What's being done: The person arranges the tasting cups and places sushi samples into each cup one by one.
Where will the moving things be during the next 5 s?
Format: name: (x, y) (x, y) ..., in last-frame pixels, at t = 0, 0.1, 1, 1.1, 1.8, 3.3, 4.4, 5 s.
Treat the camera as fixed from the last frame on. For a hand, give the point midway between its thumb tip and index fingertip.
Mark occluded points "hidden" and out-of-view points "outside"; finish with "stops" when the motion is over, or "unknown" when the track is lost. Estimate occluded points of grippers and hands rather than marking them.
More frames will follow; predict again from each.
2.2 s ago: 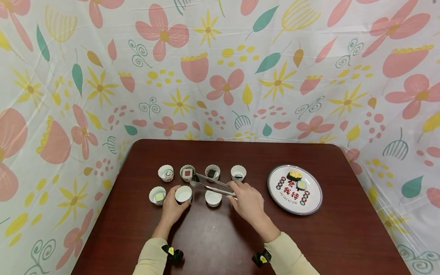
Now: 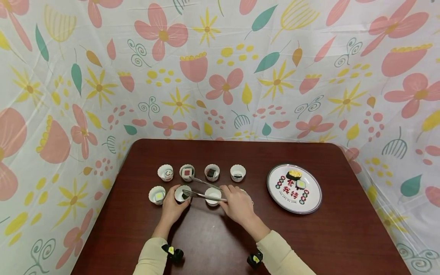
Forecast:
metal tongs: (208, 192) (210, 191) (235, 190) (241, 191) (280, 192) (315, 197) (317, 197) (320, 196)
right hand: (228, 195) (229, 195) (254, 196) (259, 198) (298, 203) (334, 209) (336, 210) (340, 210)

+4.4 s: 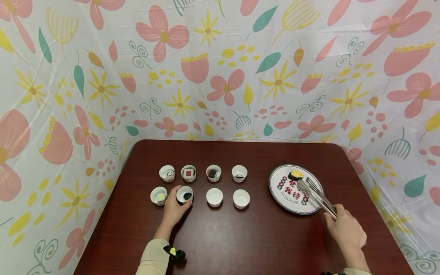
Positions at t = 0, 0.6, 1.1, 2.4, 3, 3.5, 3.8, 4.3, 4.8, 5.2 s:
metal tongs: (319, 198) (322, 197) (324, 196) (311, 193) (300, 193) (287, 191) (276, 189) (257, 189) (237, 195) (232, 198)
sushi roll with light green center: (305, 185) (306, 182) (307, 180) (295, 180) (283, 180) (268, 178) (258, 178) (237, 180) (218, 189) (214, 193)
left hand: (193, 194) (194, 193) (202, 187) (224, 195) stops
right hand: (338, 211) (343, 210) (344, 210) (330, 206) (319, 205) (306, 201) (296, 199) (275, 199) (257, 203) (253, 206)

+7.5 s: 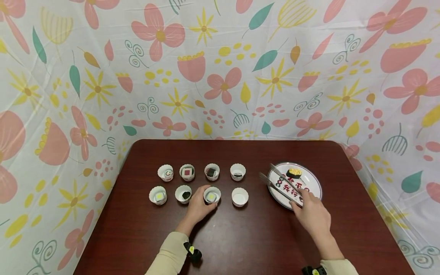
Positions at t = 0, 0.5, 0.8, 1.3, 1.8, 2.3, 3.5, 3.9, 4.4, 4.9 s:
metal tongs: (284, 186) (304, 184) (308, 184) (309, 187) (308, 190) (310, 191) (306, 186) stops
left hand: (220, 195) (220, 195) (220, 195) (220, 195) (220, 195) (220, 194) (226, 192) (236, 191) (248, 194) (250, 197)
right hand: (303, 196) (324, 196) (327, 196) stops

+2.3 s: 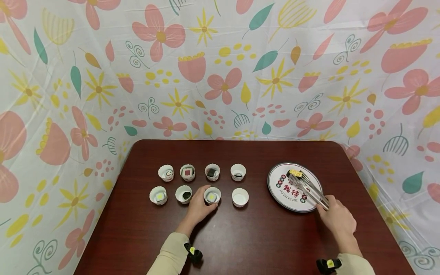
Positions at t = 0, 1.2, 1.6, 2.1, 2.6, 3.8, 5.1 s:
metal tongs: (310, 191) (307, 187) (307, 187) (309, 188) (308, 187) (284, 198) (262, 204)
sushi with yellow topping: (295, 175) (292, 173) (292, 173) (294, 174) (291, 172) (264, 184) (241, 194)
left hand: (221, 194) (226, 192) (237, 191) (248, 194) stops
right hand: (330, 202) (326, 199) (326, 199) (329, 200) (329, 200) (305, 208) (283, 213)

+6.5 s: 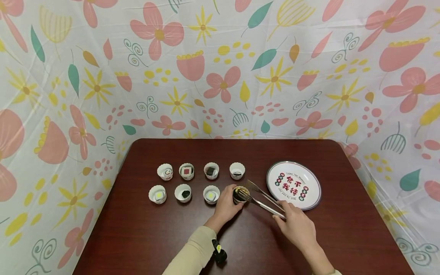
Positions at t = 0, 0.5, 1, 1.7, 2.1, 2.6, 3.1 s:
metal tongs: (263, 201) (274, 198) (294, 197) (305, 202) (307, 203) stops
right hand: (284, 210) (294, 208) (313, 211) (323, 217) (326, 217) stops

